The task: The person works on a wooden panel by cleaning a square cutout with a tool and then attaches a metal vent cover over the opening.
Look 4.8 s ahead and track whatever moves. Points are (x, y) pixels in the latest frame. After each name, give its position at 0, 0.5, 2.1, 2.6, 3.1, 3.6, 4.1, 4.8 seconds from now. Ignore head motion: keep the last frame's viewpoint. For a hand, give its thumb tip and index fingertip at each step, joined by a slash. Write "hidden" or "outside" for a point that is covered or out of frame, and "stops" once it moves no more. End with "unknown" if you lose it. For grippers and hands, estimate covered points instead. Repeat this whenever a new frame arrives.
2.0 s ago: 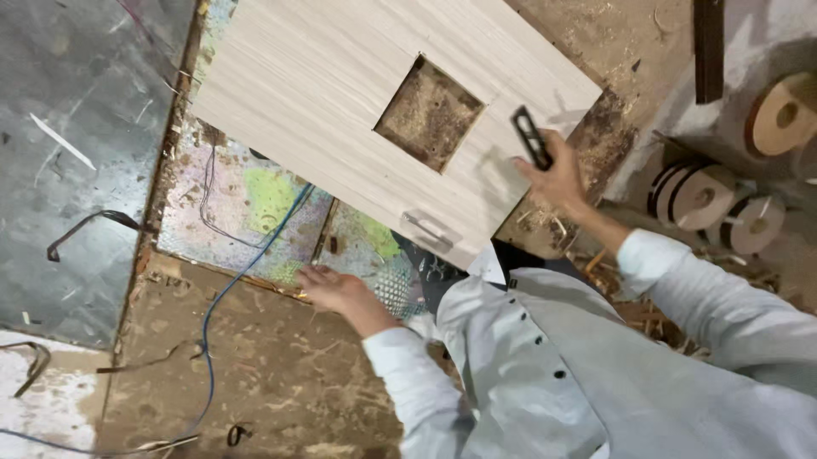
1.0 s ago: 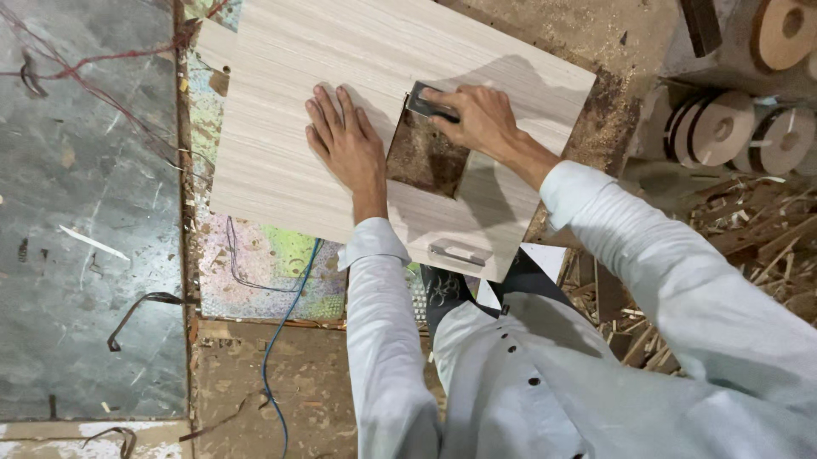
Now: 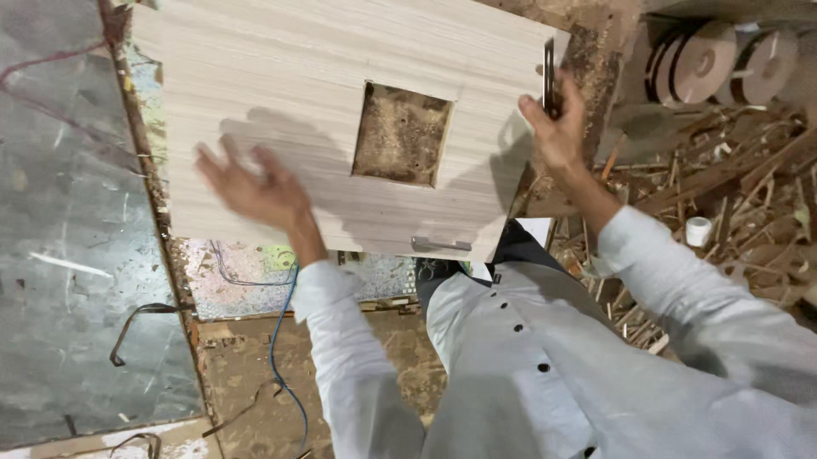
light wooden panel with square cutout: (364, 102) (364, 93) (739, 281) (721, 292) (474, 170) (436, 122) (436, 122) (437, 157)
dark slotted scraper blade: (550, 77) (553, 210) (756, 131) (790, 202) (573, 242) (619, 275) (606, 127) (549, 80)
left hand: (255, 147)/(226, 134) (479, 162)/(455, 122) (610, 377)/(568, 394) outside (317, 319)/(326, 286) (299, 264)/(310, 231) (453, 268)/(429, 274) (465, 270)/(448, 280)
right hand: (516, 104)/(545, 70) (533, 225)/(554, 183) (644, 160)/(621, 137) (767, 198)/(742, 175) (563, 259)/(569, 229) (612, 288)/(602, 260) (602, 153)/(591, 111) (558, 105)/(511, 110)

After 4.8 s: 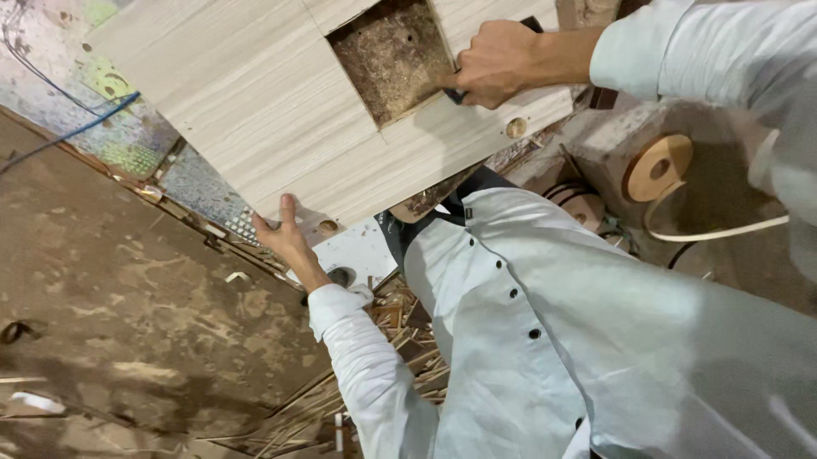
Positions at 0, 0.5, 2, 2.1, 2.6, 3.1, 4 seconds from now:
light wooden panel with square cutout: (345, 70) (362, 76) (365, 65) (365, 57) (383, 68) (368, 73) (372, 68)
dark slotted scraper blade: (479, 74) (427, 112) (384, 143) (376, 117) (364, 106) (331, 83) (310, 70)
left hand: (287, 195)/(264, 196) (292, 195)/(270, 196) outside outside outside outside outside
right hand: (471, 103)/(434, 76) (426, 135)/(401, 108) (365, 147)/(376, 108) (351, 126)/(366, 89) (334, 95)/(353, 75) (304, 75)/(340, 60) (288, 55)/(334, 55)

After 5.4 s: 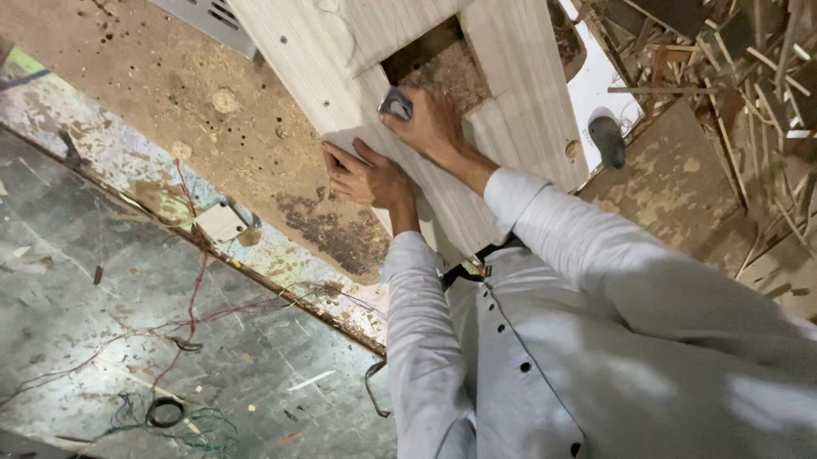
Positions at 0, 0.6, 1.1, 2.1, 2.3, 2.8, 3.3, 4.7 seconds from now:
light wooden panel with square cutout: (428, 70) (422, 63) (422, 61) (393, 136) (384, 137) (388, 155) (386, 155) (391, 161)
dark slotted scraper blade: (400, 106) (543, 127) (543, 235) (487, 50) (442, 195) (412, 218) (394, 209) (345, 201)
left hand: (355, 139)/(324, 142) (350, 137)/(320, 141) outside (326, 274)/(348, 275) (333, 265)/(347, 270) (323, 239)/(309, 241) (324, 245)/(310, 245) (343, 253)/(329, 255)
right hand: (382, 110)/(394, 94) (521, 120)/(527, 109) (544, 205)/(540, 210) (483, 113)/(464, 69) (444, 215)/(420, 180) (404, 236)/(393, 207) (385, 229)/(380, 197) (346, 227)/(354, 208)

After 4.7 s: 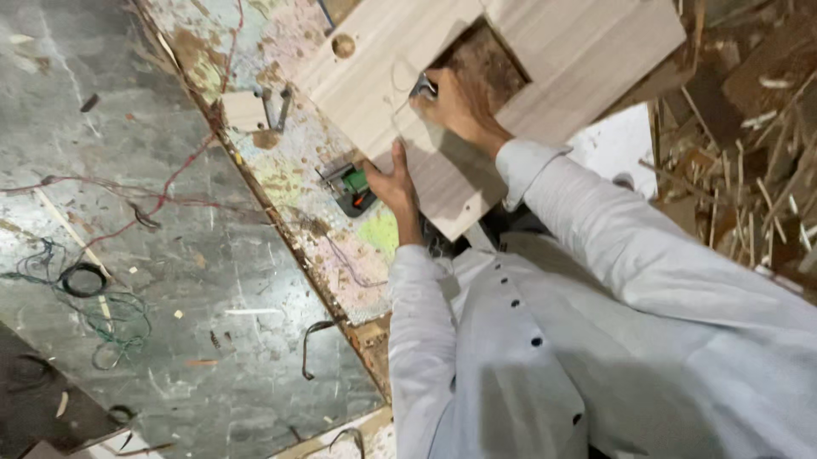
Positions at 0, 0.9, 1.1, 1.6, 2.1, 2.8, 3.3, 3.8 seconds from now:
light wooden panel with square cutout: (485, 70) (462, 82) (461, 77) (462, 75) (473, 67) outside (576, 156) (506, 108)
dark slotted scraper blade: (426, 88) (421, 104) (410, 92) (416, 85) (496, 177) (613, 214) (700, 241) hidden
left hand: (396, 146)/(374, 149) (343, 31)/(342, 21) (368, 14)/outside (371, 18)/outside (258, 27)/(246, 28) outside (403, 257)/(405, 264) (404, 245)/(419, 219)
right hand: (416, 114)/(429, 102) (402, 109)/(426, 87) (391, 97)/(422, 78) (400, 80)/(421, 79) (475, 164)/(497, 158) (528, 151)/(529, 124) (768, 236)/(745, 197) (651, 160)/(637, 140)

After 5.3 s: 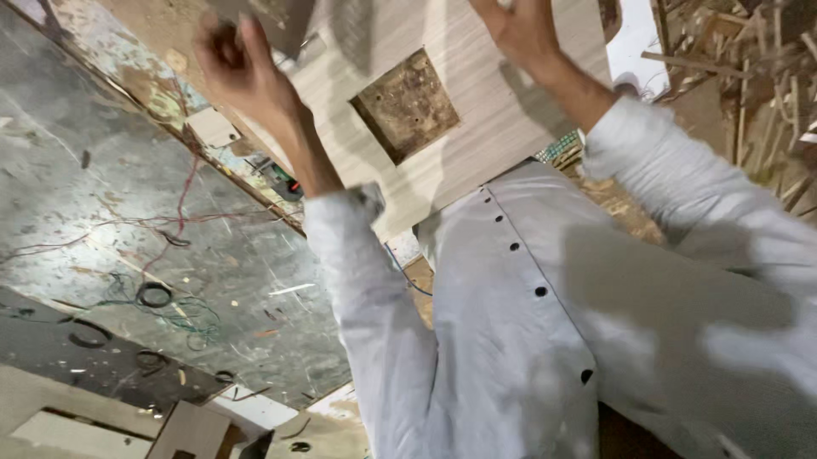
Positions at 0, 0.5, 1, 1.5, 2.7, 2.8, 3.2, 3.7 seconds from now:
slotted metal vent cover: (271, 20) (419, 126) (411, 120) (411, 117) (409, 121) (410, 123) (411, 125) (420, 160)
left hand: (259, 36)/(247, 35) (390, 155)/(379, 146) (382, 146)/(371, 136) (380, 144)/(368, 136) (398, 169)/(378, 156) (402, 173)/(380, 160) (400, 173)/(387, 159) (401, 170)/(391, 160)
right hand: (472, 13)/(474, 1) (463, 124)/(463, 95) (455, 108)/(454, 79) (453, 104)/(452, 78) (464, 107)/(461, 86) (467, 117)/(464, 93) (474, 125)/(469, 102) (469, 141)/(459, 120)

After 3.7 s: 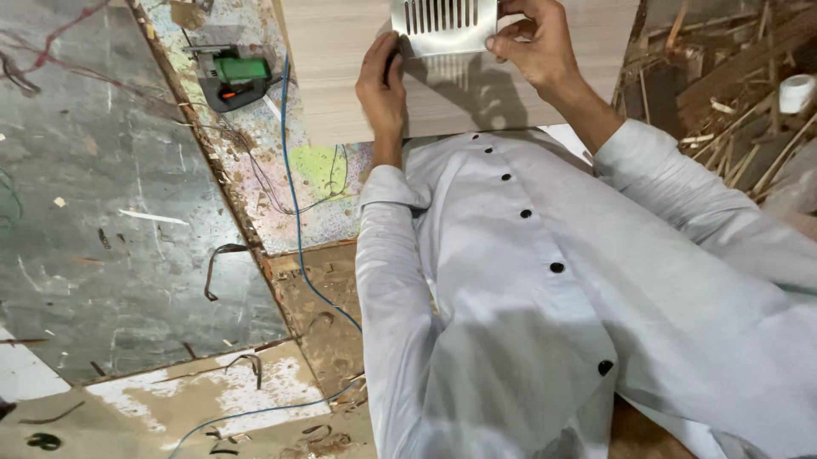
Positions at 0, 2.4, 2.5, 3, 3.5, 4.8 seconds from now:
slotted metal vent cover: (443, 15) (418, 3) (427, 1) outside outside outside
left hand: (394, 58)/(391, 36) (401, 54)/(397, 39) (402, 53)/(400, 40) (415, 61)/(392, 38) (427, 58)/(400, 20) (457, 59)/(419, 60)
right hand: (491, 43)/(493, 12) outside outside outside outside outside

